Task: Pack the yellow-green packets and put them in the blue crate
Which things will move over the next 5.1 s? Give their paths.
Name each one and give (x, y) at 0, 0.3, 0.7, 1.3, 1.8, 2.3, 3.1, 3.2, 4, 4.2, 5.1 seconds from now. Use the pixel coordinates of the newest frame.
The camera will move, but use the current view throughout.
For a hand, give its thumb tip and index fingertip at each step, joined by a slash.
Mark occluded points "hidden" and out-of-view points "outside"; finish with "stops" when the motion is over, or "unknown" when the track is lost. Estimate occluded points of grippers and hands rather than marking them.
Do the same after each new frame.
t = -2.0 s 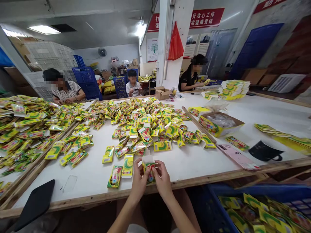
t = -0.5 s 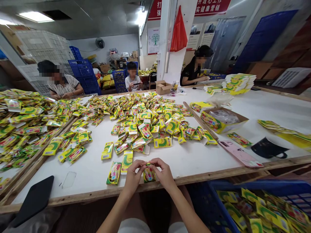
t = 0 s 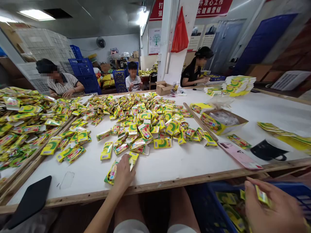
yellow-green packet: (133, 159) (157, 175) (152, 173) (154, 174) (152, 174) (244, 192) hidden hidden hidden hidden hidden
yellow-green packet: (112, 173) (112, 173) (112, 173) (112, 173) (112, 173) (121, 168) (145, 174) (144, 174) (142, 174) (142, 176) hidden
yellow-green packet: (138, 143) (138, 143) (138, 143) (138, 143) (138, 143) (138, 143) (138, 143) (138, 143) (138, 143) (138, 143) (143, 153)
left hand: (133, 166)/(132, 155) (152, 173)/(152, 169) (148, 168)/(149, 163) (150, 165)/(151, 163) (149, 164)/(151, 163) (125, 171)/(119, 160) (143, 168)/(142, 159) (142, 169)/(142, 161) (140, 162)/(140, 162) (140, 166)/(141, 163) (146, 160)/(138, 146)

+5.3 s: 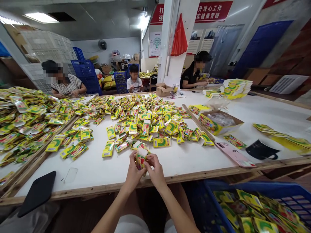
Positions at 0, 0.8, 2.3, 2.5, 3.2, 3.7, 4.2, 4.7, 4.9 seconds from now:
yellow-green packet: (141, 162) (143, 171) hidden hidden hidden hidden hidden hidden hidden
yellow-green packet: (141, 148) (141, 148) (144, 158) (146, 166) (145, 171) (145, 170) (144, 169) (158, 168) (226, 178)
left hand: (146, 165)/(138, 152) (142, 162)/(143, 160) (143, 155)/(140, 152) (144, 161)/(139, 155) (143, 165)/(144, 161) (143, 161)/(143, 160) (142, 161)/(143, 160) (142, 162)/(144, 156) (142, 156)/(144, 148)
right hand: (146, 162)/(147, 157) (146, 160)/(144, 160) (178, 169)/(176, 165) (153, 164)/(152, 159) (147, 163)/(145, 161) (145, 160)/(144, 160) (145, 159)/(144, 160) (165, 164)/(162, 162) (229, 174)/(228, 175)

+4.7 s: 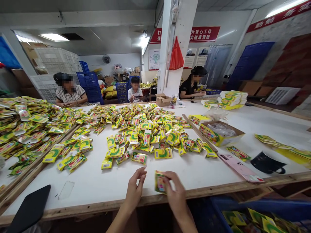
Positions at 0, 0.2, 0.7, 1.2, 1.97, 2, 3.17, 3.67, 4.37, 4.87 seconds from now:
yellow-green packet: (161, 182) (233, 195) hidden hidden hidden hidden hidden hidden hidden hidden
yellow-green packet: (139, 158) (139, 158) (142, 159) (151, 176) (150, 183) (150, 183) (150, 182) (152, 182) hidden hidden
yellow-green packet: (107, 164) (107, 164) (107, 164) (107, 164) (107, 164) (107, 164) (107, 164) (107, 164) (103, 164) (122, 179)
yellow-green packet: (116, 153) (116, 153) (116, 153) (116, 153) (116, 153) (116, 153) (116, 153) (116, 153) (116, 153) (115, 166)
left hand: (144, 175)/(146, 168) (143, 168)/(145, 159) (142, 164)/(144, 153) (153, 181)/(151, 171) (147, 174)/(148, 170) (147, 174)/(147, 169) (148, 171)/(148, 172) (149, 179)/(149, 171) (107, 166)/(99, 159) (117, 175)/(107, 167)
right hand: (168, 178)/(164, 175) (236, 191)/(235, 191) (197, 191)/(194, 188) (155, 178)/(157, 170) (153, 170)/(153, 167) (153, 170)/(153, 166) (151, 170)/(151, 172) (156, 177)/(154, 172) (205, 189)/(205, 185) (143, 182)/(141, 178)

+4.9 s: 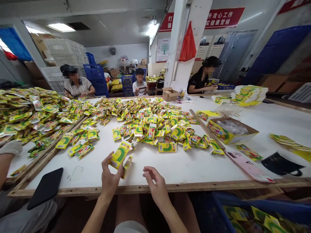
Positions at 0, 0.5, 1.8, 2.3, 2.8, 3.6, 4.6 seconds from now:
yellow-green packet: (127, 167) (138, 167) stops
yellow-green packet: (120, 155) (150, 164) (153, 163) (152, 163) (151, 163) (151, 172) (150, 173)
left hand: (122, 164)/(113, 156) (143, 166)/(142, 168) (149, 165)/(147, 168) (147, 165)/(146, 168) (148, 166)/(146, 168) (149, 167)/(143, 160) (150, 164)/(150, 161)
right hand: (146, 171)/(144, 168) (151, 166)/(149, 162) (155, 168)/(156, 159) (154, 168)/(154, 159) (150, 168)/(153, 158) (155, 168)/(155, 162) (153, 163)/(151, 160)

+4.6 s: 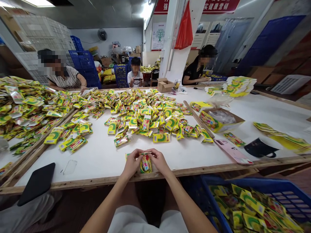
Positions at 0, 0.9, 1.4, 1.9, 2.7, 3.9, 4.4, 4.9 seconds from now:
yellow-green packet: (128, 157) (128, 157) (128, 157) (132, 161) (142, 163) (143, 162) hidden hidden
yellow-green packet: (121, 140) (121, 140) (121, 140) (121, 140) (121, 140) (121, 140) (129, 140) (140, 163)
left hand: (145, 155)/(145, 152) (146, 162)/(144, 152) (143, 168)/(149, 165) (135, 162)/(127, 151) (141, 162)/(141, 156) (140, 154)/(141, 153) (131, 144)/(127, 136) (139, 159)/(138, 152)
right hand: (148, 154)/(146, 151) (150, 159)/(149, 155) (159, 172)/(153, 171) (233, 178)/(239, 174) (147, 157)/(146, 155) (149, 157)/(147, 156) (213, 179)/(211, 176) (146, 158)/(146, 152)

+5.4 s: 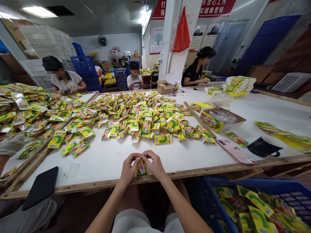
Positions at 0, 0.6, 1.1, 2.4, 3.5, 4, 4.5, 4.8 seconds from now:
yellow-green packet: (141, 168) (142, 168) (261, 187) hidden hidden hidden hidden hidden
yellow-green packet: (137, 135) (137, 135) (136, 136) (142, 164) (219, 168) hidden hidden hidden
yellow-green packet: hidden hidden hidden hidden hidden (134, 145) (141, 166) (141, 166)
left hand: (140, 158)/(141, 156) (140, 158)/(141, 157) (139, 138)/(135, 139) (140, 158)/(140, 153) (137, 144)/(136, 137) (134, 141)/(136, 136) (138, 159)/(136, 155) (138, 158)/(138, 156)
right hand: (144, 156)/(142, 155) (142, 157)/(141, 158) (244, 178)/(246, 174) (147, 155)/(144, 152) (221, 168)/(220, 164) (183, 168)/(181, 165) (144, 159)/(142, 156) (144, 155)/(142, 157)

